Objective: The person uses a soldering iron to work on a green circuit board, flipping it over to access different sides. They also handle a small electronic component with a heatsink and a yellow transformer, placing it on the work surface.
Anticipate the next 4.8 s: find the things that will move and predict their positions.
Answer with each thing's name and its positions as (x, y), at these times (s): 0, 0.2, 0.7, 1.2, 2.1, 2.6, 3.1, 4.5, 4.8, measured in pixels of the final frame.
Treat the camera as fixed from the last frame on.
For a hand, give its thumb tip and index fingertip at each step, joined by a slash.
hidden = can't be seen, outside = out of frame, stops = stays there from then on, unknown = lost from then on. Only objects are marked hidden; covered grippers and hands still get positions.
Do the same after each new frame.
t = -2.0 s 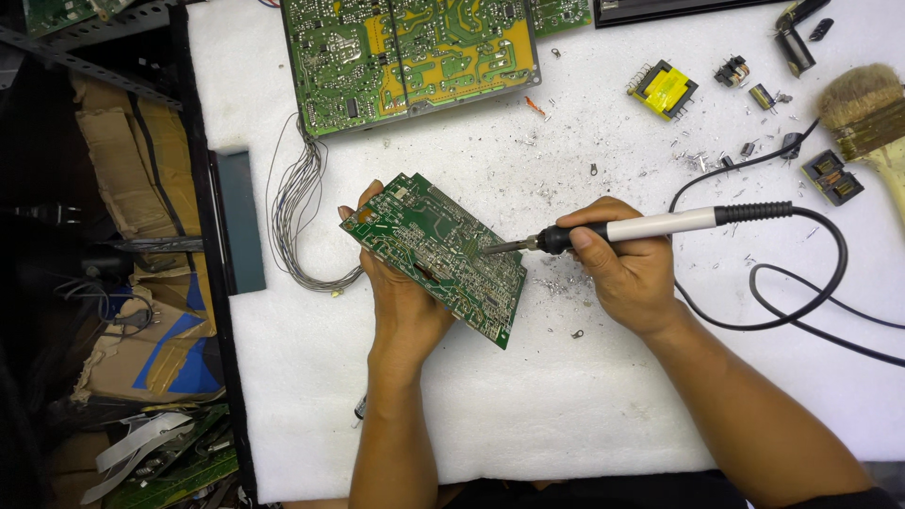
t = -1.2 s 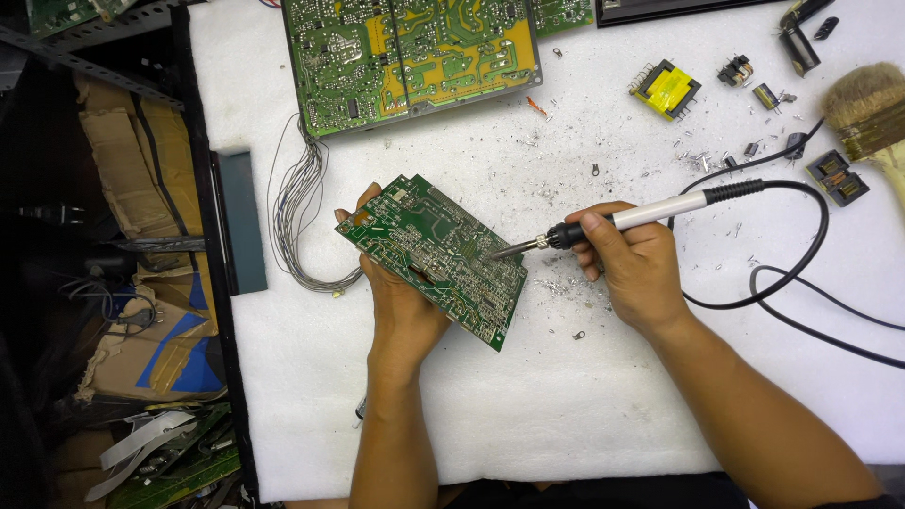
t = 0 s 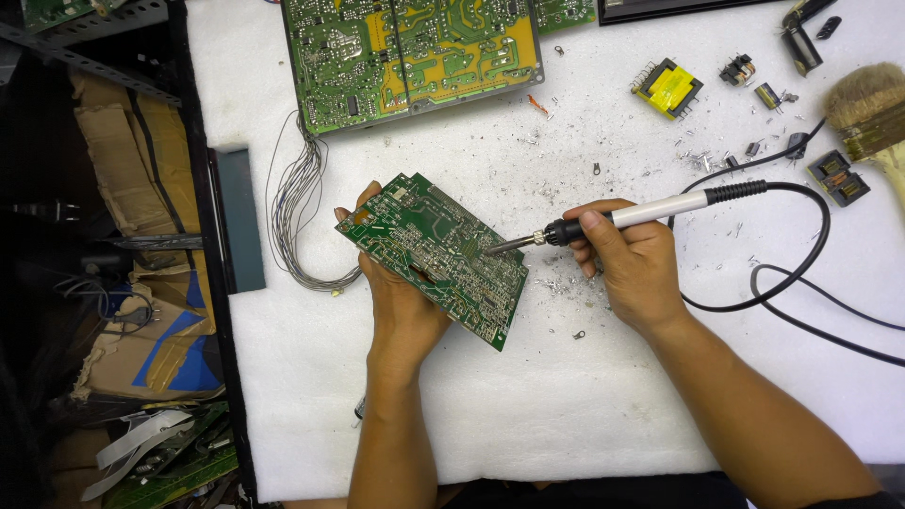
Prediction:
green and brown circuit board with heatsink and yellow transformer: (436, 260) (435, 260) (437, 257) (438, 258) (438, 258) (439, 259) (443, 255) (500, 195) (503, 191)
white and black soldering iron: (622, 218) (621, 217) (617, 217) (624, 224) (623, 212) (622, 214) (636, 239) (652, 193) (654, 192)
left hand: (478, 279)/(353, 203) (477, 279)/(355, 203) (490, 273)/(363, 197) (477, 283)/(351, 210) (483, 282)/(375, 205) (481, 272)/(370, 201) (479, 267)/(352, 206) (538, 251)/(485, 246) (532, 248)/(495, 245)
right hand: (587, 223)/(572, 226) (586, 223)/(569, 226) (571, 229)/(564, 226) (567, 233)/(561, 228) (585, 218)/(570, 221) (580, 226)/(571, 223) (580, 243)/(573, 233) (584, 203)/(618, 158) (582, 196)/(616, 156)

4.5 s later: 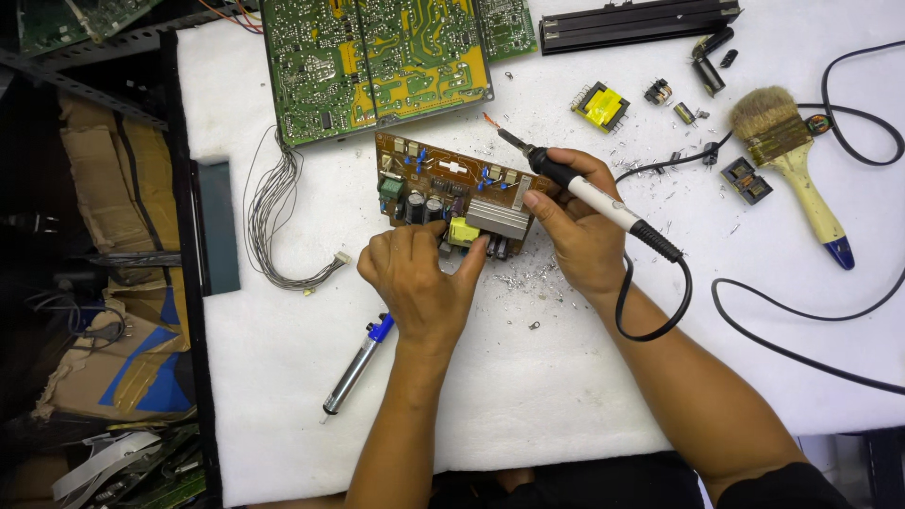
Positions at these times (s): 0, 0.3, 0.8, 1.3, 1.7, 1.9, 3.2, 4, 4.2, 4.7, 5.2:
green and brown circuit board with heatsink and yellow transformer: (454, 194) (457, 191) (455, 189) (464, 195) (440, 197) (447, 212) (486, 242) (511, 245) (515, 249) (504, 259) (509, 255)
white and black soldering iron: (583, 189) (585, 189) (587, 185) (597, 176) (589, 212) (541, 245) (605, 228) (622, 236) (667, 209) (650, 67) (630, 70)
left hand: (490, 245)/(442, 240) (484, 242)/(451, 239) (458, 254)/(459, 224) (443, 234)/(478, 194) (465, 231)/(406, 192) (455, 221)/(418, 218) (470, 274)/(411, 235) (481, 240)/(450, 230) (495, 259)/(457, 251) (479, 275)/(442, 249) (492, 271)/(460, 250)
right hand: (526, 200)/(553, 160) (525, 194)/(552, 159) (523, 193)/(551, 160) (576, 177)/(567, 150) (537, 261)/(569, 177) (488, 287)/(527, 214) (543, 246)/(568, 209) (602, 238)/(590, 203) (645, 200)/(641, 159) (684, 76)/(634, 66) (709, 56)/(636, 48)

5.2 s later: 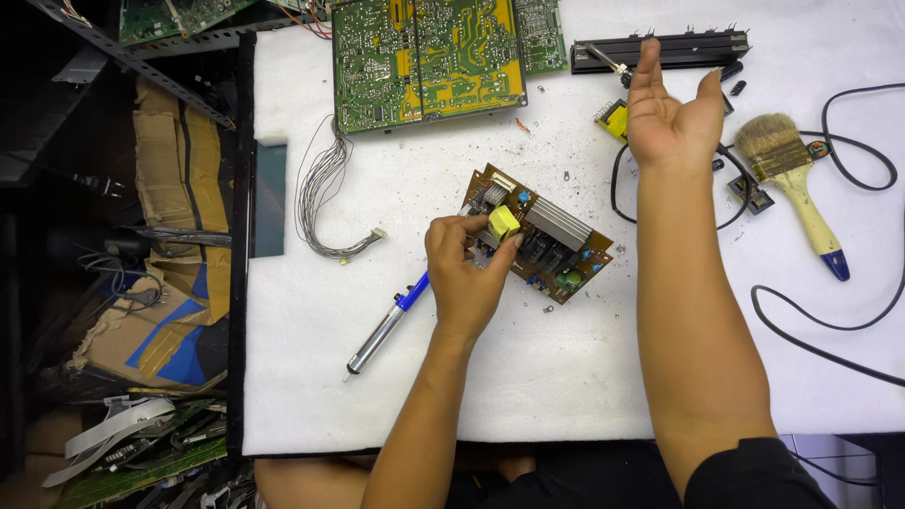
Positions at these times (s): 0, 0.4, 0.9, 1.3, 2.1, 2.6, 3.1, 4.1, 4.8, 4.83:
green and brown circuit board with heatsink and yellow transformer: (534, 233) (525, 233) (514, 237) (503, 243) (496, 244) (491, 242) (500, 231) (508, 214) (502, 204) (501, 203)
white and black soldering iron: (651, 88) (658, 104) stops
left hand: (517, 246)/(490, 227) (520, 251)/(491, 238) (508, 261)/(489, 246) (501, 272)/(469, 249) (503, 262)/(477, 261) (480, 271)/(454, 231) (505, 261)/(481, 229) (511, 236)/(494, 207) (507, 217)/(487, 193) (503, 215)/(482, 193)
right hand: (720, 77)/(656, 70) (529, 247)/(536, 201) (526, 263)/(532, 218) (518, 278)/(521, 225) (524, 280)/(519, 230) (539, 239)/(526, 201) (509, 244)/(533, 205) (516, 219)/(533, 197) (515, 206)/(531, 186) (510, 215)/(536, 177)

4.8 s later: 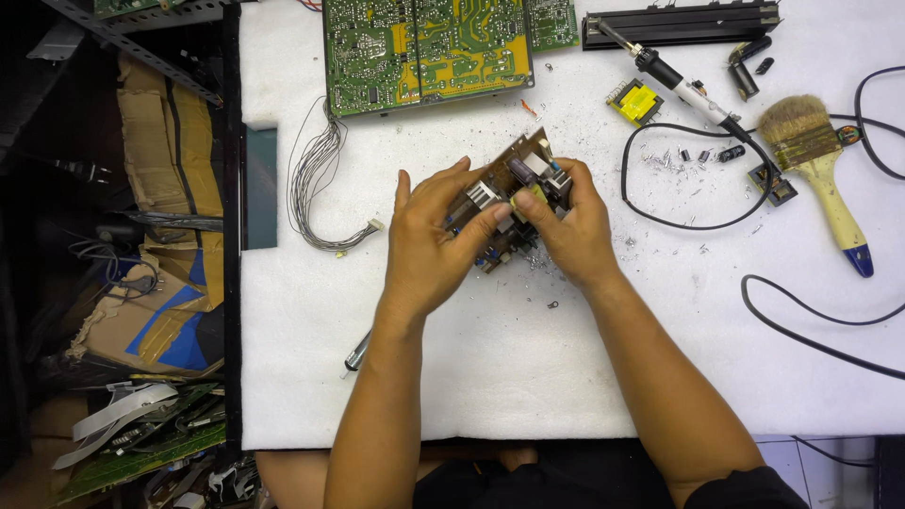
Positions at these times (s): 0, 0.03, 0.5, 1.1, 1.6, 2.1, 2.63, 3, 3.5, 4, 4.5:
green and brown circuit board with heatsink and yellow transformer: (506, 198) (505, 198) (517, 201) (516, 198) (520, 199) (519, 207) (513, 218) (523, 218) (523, 237) (505, 182) (523, 215)
left hand: (512, 215)/(490, 188) (507, 213)/(485, 187) (519, 220)/(497, 196) (518, 218)/(500, 185) (521, 218)/(510, 180) (540, 235)/(525, 181) (541, 239)/(518, 223) (550, 242)/(523, 226) (550, 250)/(523, 232) (523, 251)/(500, 211) (532, 331)/(529, 219)
right hand: (520, 200)/(537, 176) (515, 210)/(543, 167) (523, 233)/(549, 154) (525, 230)/(543, 144) (542, 236)/(553, 126) (544, 179)/(544, 169) (542, 206)/(500, 158) (542, 190)/(553, 190) (550, 219)/(518, 187) (555, 222)/(535, 173) (555, 262)/(557, 212)

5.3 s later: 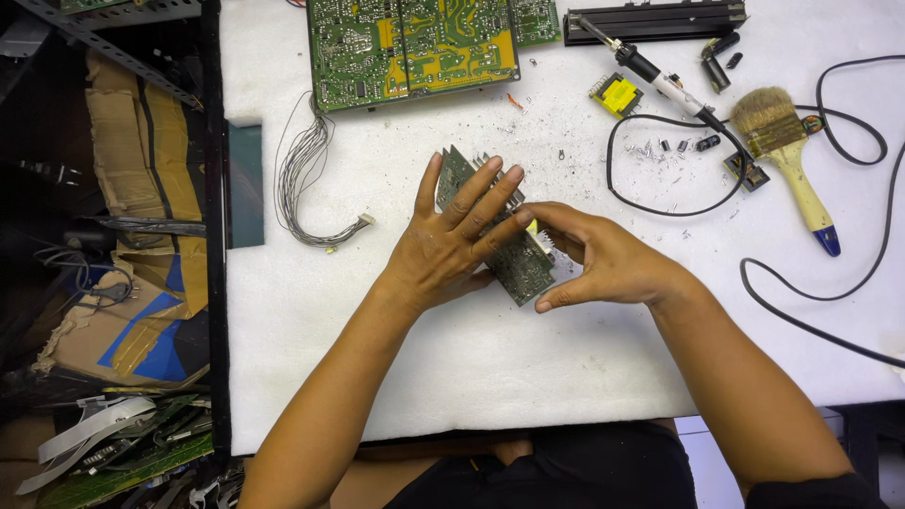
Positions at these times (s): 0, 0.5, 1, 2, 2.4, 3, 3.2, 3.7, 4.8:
green and brown circuit board with heatsink and yellow transformer: (498, 229) (494, 232) (498, 232) (479, 209) (472, 207) (509, 206) (502, 209) (508, 212) (517, 239)
left hand: (489, 278)/(542, 219) (508, 274)/(527, 224) (509, 247)/(533, 233) (478, 252)/(500, 232) (478, 251)/(483, 219) (515, 252)/(503, 220) (518, 243)/(487, 223) (519, 240)/(488, 228) (487, 229)/(543, 253)
right hand: (539, 317)/(517, 221) (520, 318)/(517, 227) (525, 321)/(524, 231) (531, 261)/(533, 226) (521, 234)/(520, 214) (545, 212)/(540, 192) (533, 217)/(530, 201) (543, 223)/(537, 211) (551, 321)/(560, 330)

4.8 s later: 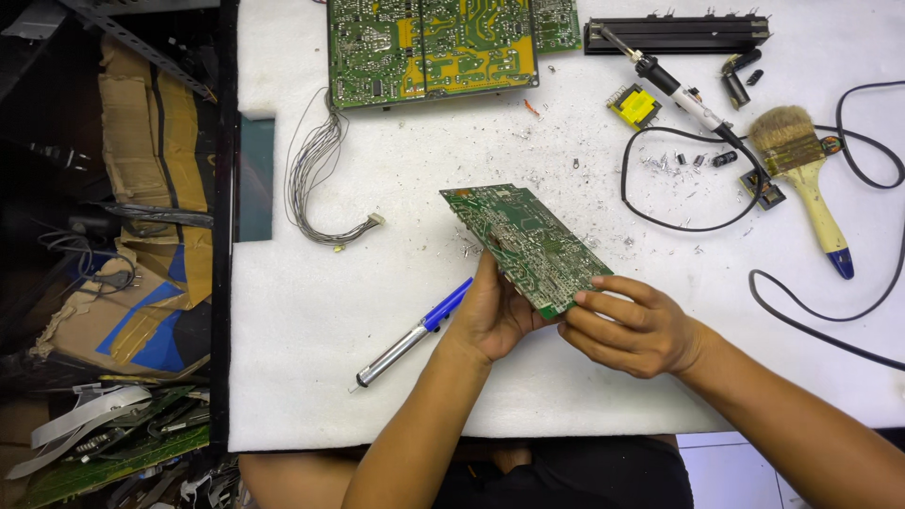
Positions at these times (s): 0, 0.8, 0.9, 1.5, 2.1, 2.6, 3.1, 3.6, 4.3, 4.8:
green and brown circuit board with heatsink and yellow transformer: (529, 246) (493, 248) (494, 246) (485, 232) (493, 235) (497, 239) (487, 227) (485, 221) stops
white and black soldering iron: (676, 92) (676, 92) (676, 92) (676, 92) (676, 95) (687, 84) (694, 99) (717, 116) (663, 157) (646, 162)
left hand: (499, 234)/(554, 261) (431, 262)/(472, 234) (426, 263)/(467, 233) (417, 235)/(451, 204) (444, 238)/(471, 218) (425, 242)/(459, 214) (418, 231)/(449, 204) (418, 226)/(447, 200) (413, 230)/(441, 202) (451, 235)/(466, 195)
right hand: (561, 331)/(569, 340) (563, 284)/(556, 265) (556, 283)/(548, 267) (587, 231)/(588, 220) (676, 129)/(695, 105) (699, 104)/(710, 106) (724, 128)/(725, 88) (730, 117)/(760, 109) (667, 158)/(645, 169) (631, 171)/(642, 164)

